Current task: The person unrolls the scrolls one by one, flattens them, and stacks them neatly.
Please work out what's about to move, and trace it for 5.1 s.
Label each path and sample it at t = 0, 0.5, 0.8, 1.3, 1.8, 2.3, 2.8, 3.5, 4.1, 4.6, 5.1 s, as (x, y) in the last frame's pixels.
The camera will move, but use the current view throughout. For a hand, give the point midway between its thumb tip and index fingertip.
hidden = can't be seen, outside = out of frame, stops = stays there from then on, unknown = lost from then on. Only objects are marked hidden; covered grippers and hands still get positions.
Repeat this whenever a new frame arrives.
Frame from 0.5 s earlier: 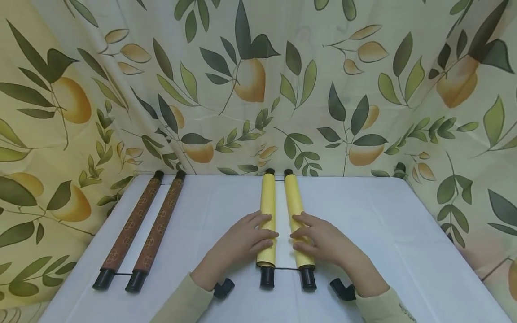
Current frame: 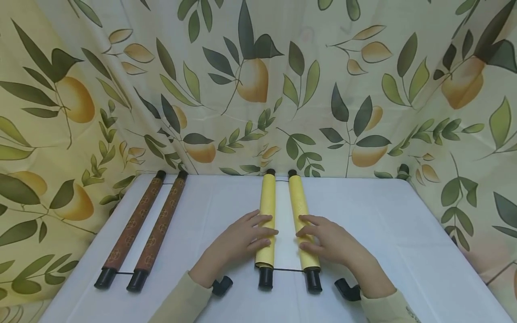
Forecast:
left hand: (283, 236) (280, 236) (280, 233) (276, 233) (275, 231) (271, 230) (271, 230) (267, 227) (264, 227) (261, 230) (255, 231)
right hand: (308, 241) (309, 241) (309, 241) (311, 242) (315, 238) (320, 239) (326, 239) (329, 237) (332, 238) (337, 239) (340, 241)

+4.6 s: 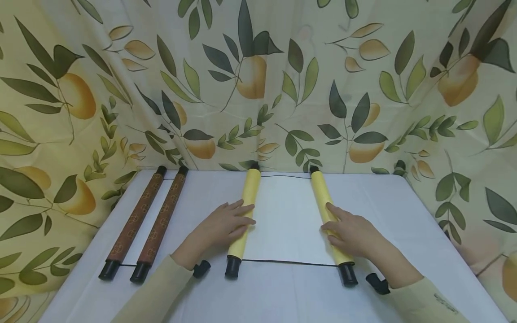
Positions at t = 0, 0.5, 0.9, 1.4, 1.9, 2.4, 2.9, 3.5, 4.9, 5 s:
left hand: (260, 224) (254, 225) (251, 226) (247, 226) (246, 225) (240, 222) (240, 225) (240, 232) (234, 224) (235, 225)
right hand: (334, 233) (336, 235) (341, 236) (344, 238) (347, 237) (349, 237) (351, 237) (354, 237) (360, 236) (360, 236)

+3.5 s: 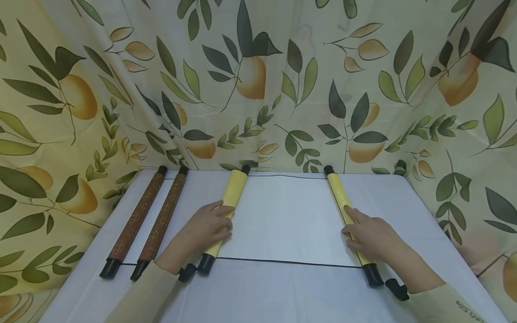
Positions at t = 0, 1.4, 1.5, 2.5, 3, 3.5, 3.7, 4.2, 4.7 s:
left hand: (240, 232) (234, 224) (234, 225) (226, 226) (223, 223) (221, 227) (219, 226) (216, 227) (213, 231)
right hand: (354, 237) (359, 236) (360, 236) (363, 235) (363, 236) (365, 235) (366, 234) stops

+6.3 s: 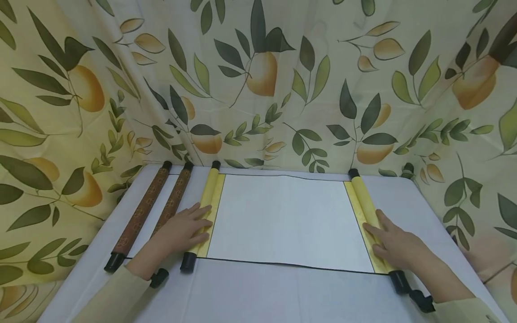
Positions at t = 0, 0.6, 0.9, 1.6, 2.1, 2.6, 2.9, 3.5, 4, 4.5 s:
brown patterned scroll with black ends: (158, 213) (158, 213) (156, 213) (157, 212) (157, 214) (155, 218) (161, 206) (198, 204) (228, 205) (254, 206)
left hand: (219, 230) (164, 211) (144, 213) (152, 215) (160, 211) (161, 215) (163, 206) (206, 205) (236, 205) (262, 199)
right hand: (376, 236) (320, 225) (265, 222) (186, 208) (178, 208) (168, 210) (171, 207) (207, 202) (238, 206) (266, 203)

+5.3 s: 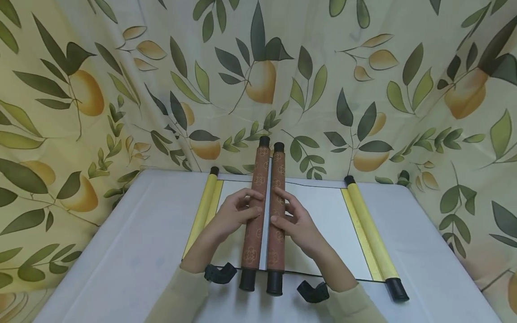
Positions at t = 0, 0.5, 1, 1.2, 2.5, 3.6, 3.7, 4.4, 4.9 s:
left hand: (272, 204) (272, 203) (271, 203) (271, 204) (268, 201) (265, 200) (265, 200) (263, 199) (261, 198)

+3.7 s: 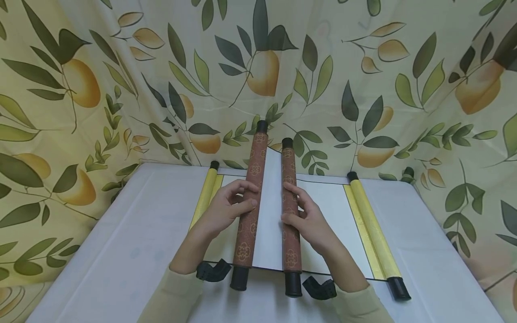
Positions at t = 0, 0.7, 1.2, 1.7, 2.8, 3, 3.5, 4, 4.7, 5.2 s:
left hand: (266, 197) (264, 196) (262, 196) (261, 194) (258, 194) (258, 194) (256, 193) stops

